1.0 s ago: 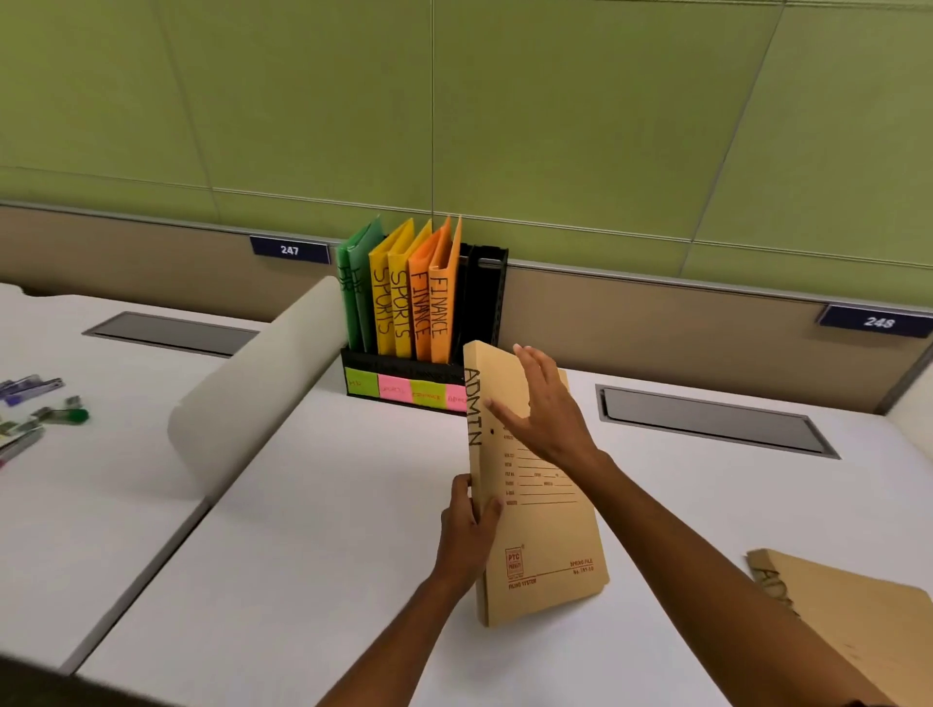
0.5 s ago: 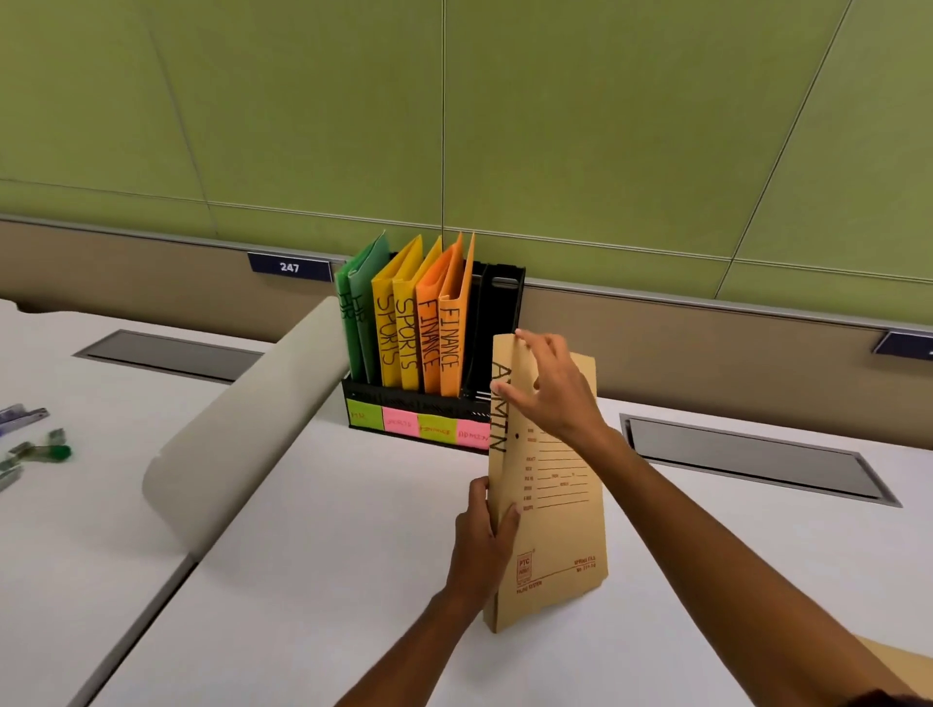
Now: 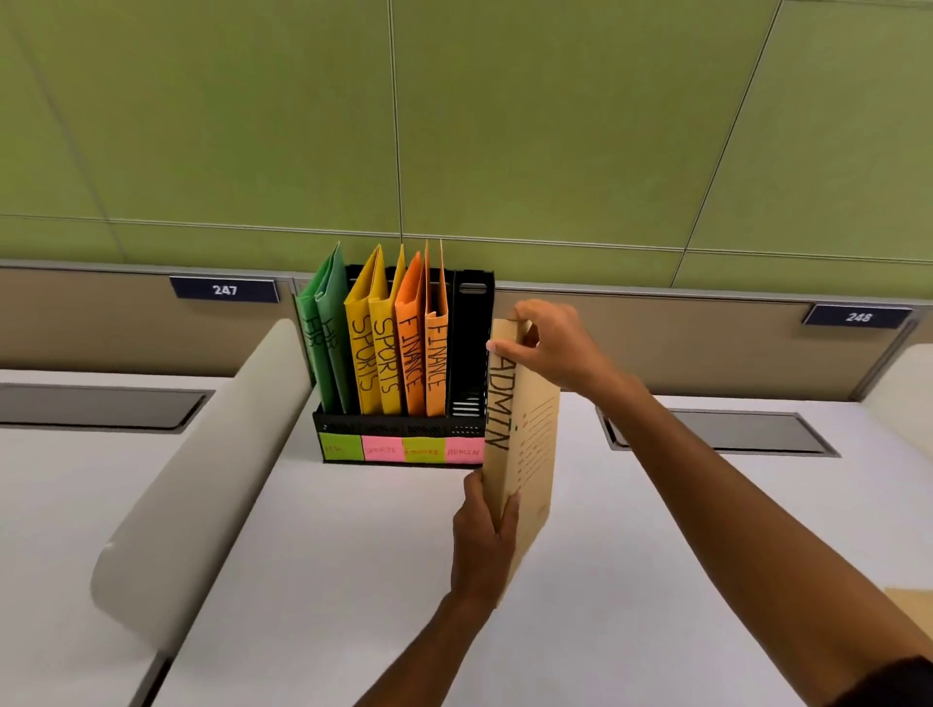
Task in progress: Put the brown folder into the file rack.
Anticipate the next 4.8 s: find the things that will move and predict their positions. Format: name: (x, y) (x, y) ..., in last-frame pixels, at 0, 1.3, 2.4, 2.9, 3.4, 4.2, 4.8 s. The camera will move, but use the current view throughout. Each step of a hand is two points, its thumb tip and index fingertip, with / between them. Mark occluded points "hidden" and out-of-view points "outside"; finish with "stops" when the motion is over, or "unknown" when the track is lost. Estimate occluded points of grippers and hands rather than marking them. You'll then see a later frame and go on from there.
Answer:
brown ADMIN folder: (520, 445) (496, 270) (474, 347) stops
left hand: (521, 492)/(504, 472) (431, 459)/(422, 418) (453, 467)/(424, 418) (468, 509)/(434, 457) (533, 583)/(499, 516) outside/(606, 677) outside
right hand: (488, 343)/(508, 339) (514, 197)/(532, 188) (475, 349)/(485, 298) (492, 453)/(507, 401) (561, 559)/(576, 497) outside/(777, 687) outside

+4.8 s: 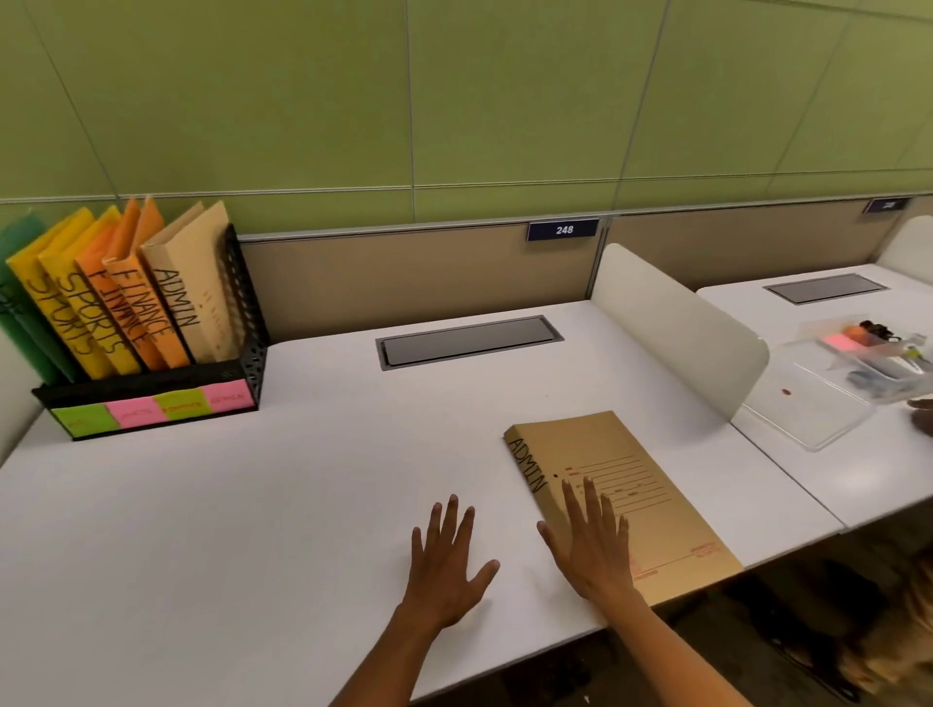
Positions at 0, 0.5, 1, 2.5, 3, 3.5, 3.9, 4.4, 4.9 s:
brown ADMIN folder: (624, 499) (624, 499) (581, 513) (379, 488) (289, 420) (258, 369) (231, 353) (167, 262) (135, 193)
left hand: (495, 560)/(468, 503) (573, 555)/(536, 512) (599, 520)/(572, 495) (296, 511)/(298, 512) (223, 458)/(221, 457) (249, 413)/(235, 403) (218, 403)/(203, 382) (188, 396)/(160, 365) (200, 415)/(178, 378)
right hand: (544, 523)/(574, 480) (644, 512)/(669, 489) (651, 510)/(668, 494) (341, 471)/(377, 427) (166, 326)/(195, 265) (166, 271)/(183, 254) (144, 245)/(161, 230) (100, 151)/(113, 132) (96, 104)/(121, 91)

